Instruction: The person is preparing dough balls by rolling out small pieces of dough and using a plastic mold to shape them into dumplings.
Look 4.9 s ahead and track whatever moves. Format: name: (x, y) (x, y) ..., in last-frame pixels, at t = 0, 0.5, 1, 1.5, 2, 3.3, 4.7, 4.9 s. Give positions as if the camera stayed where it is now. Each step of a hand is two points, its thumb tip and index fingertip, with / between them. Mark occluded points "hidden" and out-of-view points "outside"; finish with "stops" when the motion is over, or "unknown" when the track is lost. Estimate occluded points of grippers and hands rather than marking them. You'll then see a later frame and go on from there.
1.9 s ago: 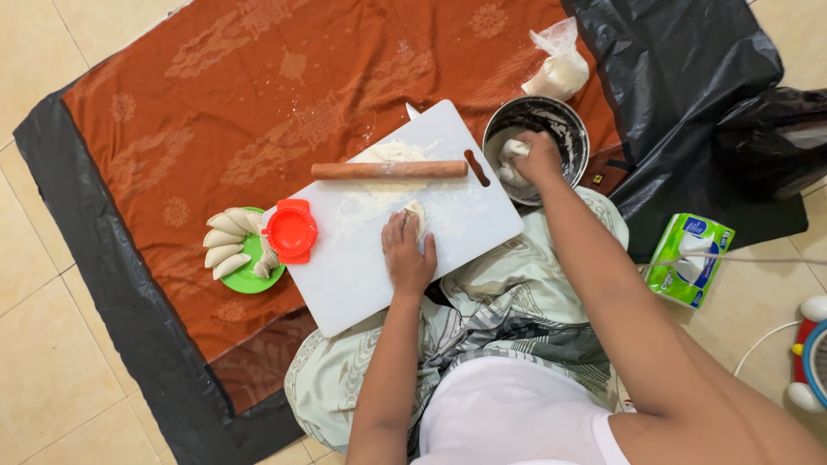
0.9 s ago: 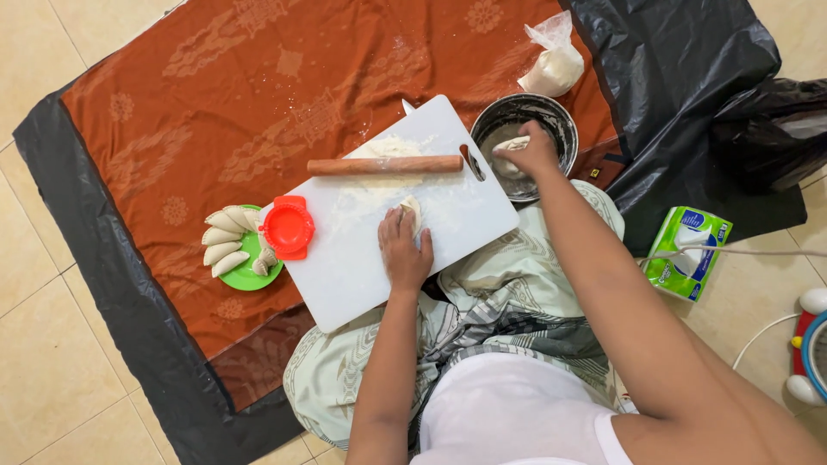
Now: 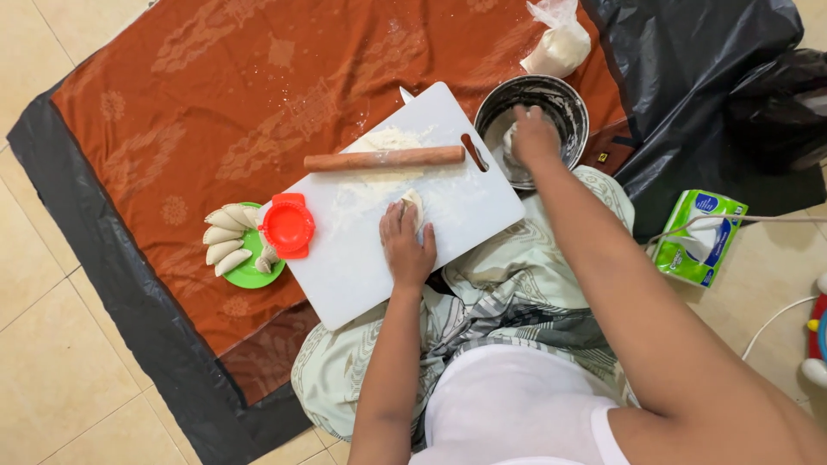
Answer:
right hand: (518, 133)/(520, 110) (512, 140)/(528, 127) (505, 148)/(502, 132) (500, 133)/(516, 116) (507, 149)/(511, 128) (503, 153)/(525, 143) (522, 154)/(521, 145) (524, 152)/(523, 139)

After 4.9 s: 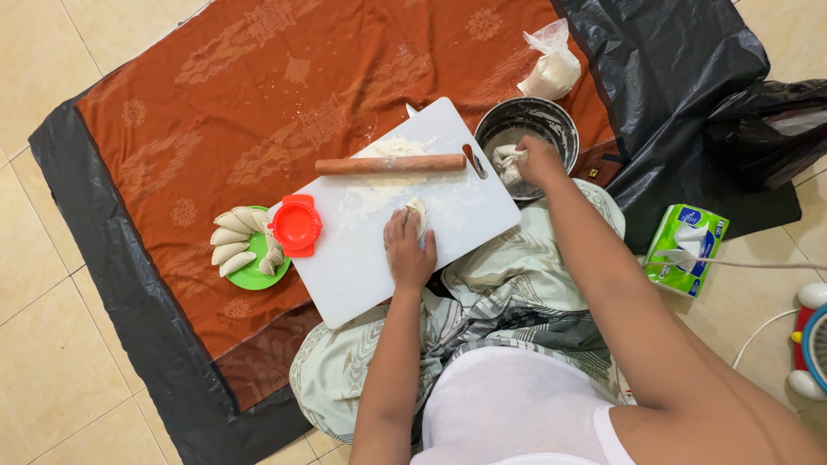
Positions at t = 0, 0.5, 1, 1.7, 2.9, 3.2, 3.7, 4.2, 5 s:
small dough ball: (416, 211) (416, 211) (416, 211) (416, 211) (416, 211) (416, 211) (418, 220) (418, 201) (407, 229)
left hand: (431, 231)/(418, 215) (432, 231)/(418, 215) (432, 233)/(419, 217) (431, 233)/(418, 217) (429, 233)/(416, 217) (423, 231)/(413, 216) (387, 231)/(385, 213) (381, 237)/(386, 213) (386, 215)/(404, 211)
right hand: (519, 164)/(518, 152) (522, 176)/(519, 162) (529, 166)/(525, 148) (524, 166)/(524, 157) (532, 145)/(541, 138) (526, 145)/(522, 141) (415, 247)/(408, 194) (410, 211)/(413, 189) (409, 231)/(394, 218)

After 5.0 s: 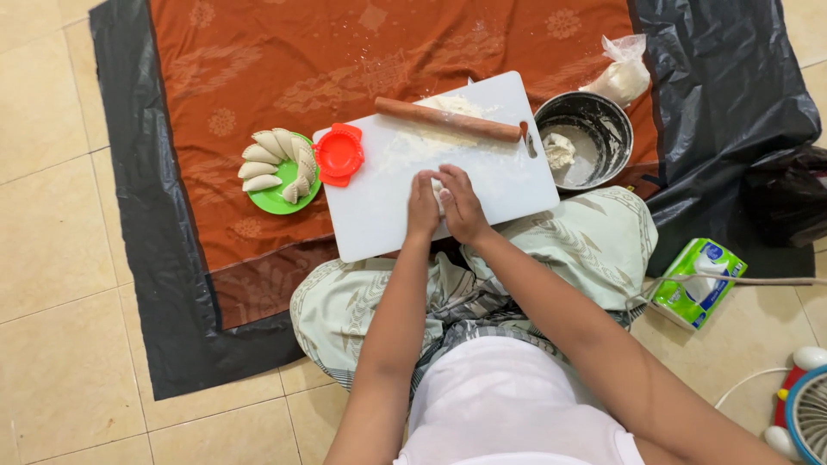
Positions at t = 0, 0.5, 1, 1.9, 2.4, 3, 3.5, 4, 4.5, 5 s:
small dough ball: (438, 191) (459, 188) (453, 185) (451, 184) (450, 180) (449, 178) (453, 178) (462, 185) (460, 203) (478, 198)
left hand: (423, 171)/(438, 176) (418, 179)/(413, 180) (391, 183)/(395, 185) (395, 183)/(399, 186) (395, 184)/(399, 186) (396, 191)/(399, 188) (398, 190)/(399, 186) (414, 195)/(415, 191) (400, 196)/(399, 193) (409, 191)/(408, 188)
right hand: (445, 188)/(432, 173) (443, 184)/(452, 180) (436, 188)/(454, 177) (435, 180)/(456, 185) (435, 178)/(457, 181) (435, 179)/(455, 180) (438, 180)/(458, 180) (449, 185)/(464, 186) (446, 207)/(460, 202) (458, 201)/(478, 201)

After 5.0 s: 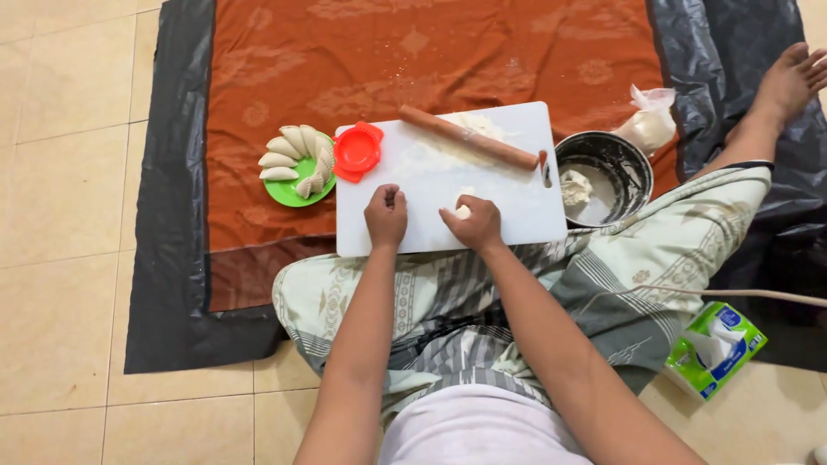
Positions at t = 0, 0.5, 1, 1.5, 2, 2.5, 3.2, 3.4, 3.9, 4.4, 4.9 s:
small dough ball: (463, 212) (457, 208) (426, 215) (410, 222) (489, 204) (568, 186) (573, 187) (581, 182) (448, 189) (444, 195) (466, 191)
left hand: (399, 193)/(400, 191) (401, 203)/(403, 194) (409, 203)/(422, 203) (402, 202)/(416, 216) (415, 200)/(421, 195) (331, 190)/(316, 199) (330, 176)/(325, 181) (328, 182)/(321, 186) (457, 187)/(450, 172) (429, 175)/(440, 191) (431, 179)/(442, 182)
right hand: (443, 210)/(462, 215) (470, 192)/(467, 184) (455, 210)/(438, 196) (438, 217)/(429, 209) (434, 212)/(434, 219) (553, 165)/(559, 172) (566, 168)/(569, 172) (573, 163)/(575, 169) (475, 182)/(467, 172) (456, 179)/(443, 164) (452, 177)/(457, 172)

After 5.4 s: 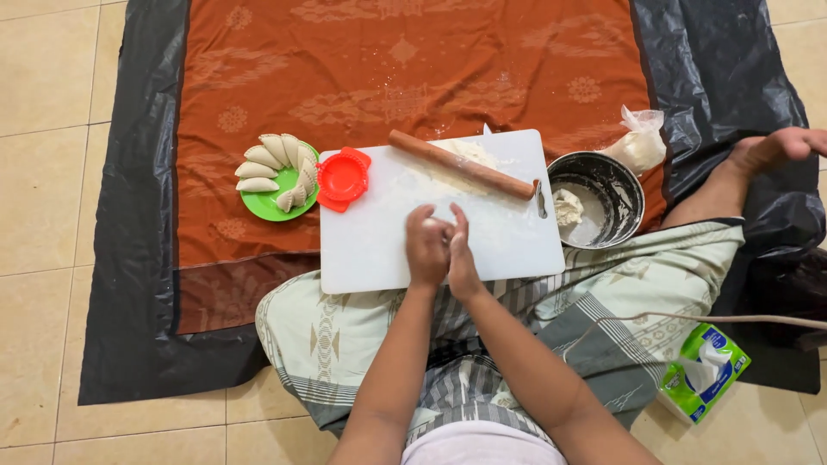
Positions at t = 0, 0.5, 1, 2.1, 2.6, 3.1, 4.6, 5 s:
small dough ball: (434, 226) (429, 236) (472, 238) (440, 249) hidden hidden (424, 242) (453, 246)
left hand: (430, 226)/(433, 210) (414, 227)/(426, 216) (423, 225)/(438, 219) (433, 232)/(423, 206) (418, 231)/(436, 216) (420, 229)/(432, 238) (411, 219)/(425, 236) (427, 226)/(433, 220)
right hand: (460, 232)/(451, 204) (456, 227)/(444, 205) (468, 219)/(463, 257) (440, 249)/(433, 223) (476, 223)/(467, 232) (460, 240)/(436, 232) (466, 237)/(448, 222) (460, 236)/(445, 238)

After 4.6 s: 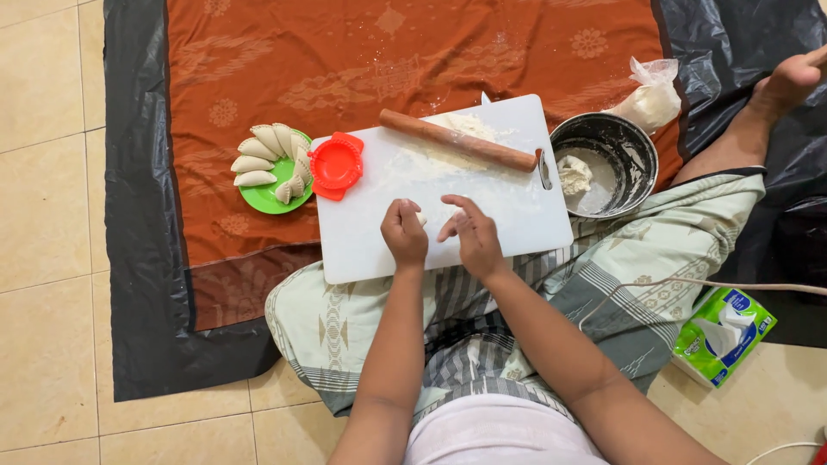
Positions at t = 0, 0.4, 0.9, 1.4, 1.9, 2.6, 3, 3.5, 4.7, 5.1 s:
small dough ball: (419, 221) (448, 223) (491, 206) (405, 164) (417, 176) (432, 191) (456, 208) (487, 193) (468, 199) (486, 204)
left hand: (403, 199)/(419, 214) (420, 205)/(427, 197) (436, 215)/(451, 202) (379, 141)/(408, 149) (429, 162)/(440, 157) (420, 174)/(436, 189) (445, 179)/(442, 183) (448, 183)/(457, 178) (453, 185)/(457, 177) (448, 189)/(451, 184)
right hand: (460, 213)/(441, 198) (453, 213)/(439, 215) (486, 190)/(484, 196) (464, 142)/(450, 134) (457, 167)/(454, 189) (463, 188)/(443, 185) (464, 193)/(448, 192) (482, 181)/(483, 182) (463, 188)/(462, 189) (464, 190)/(479, 188)

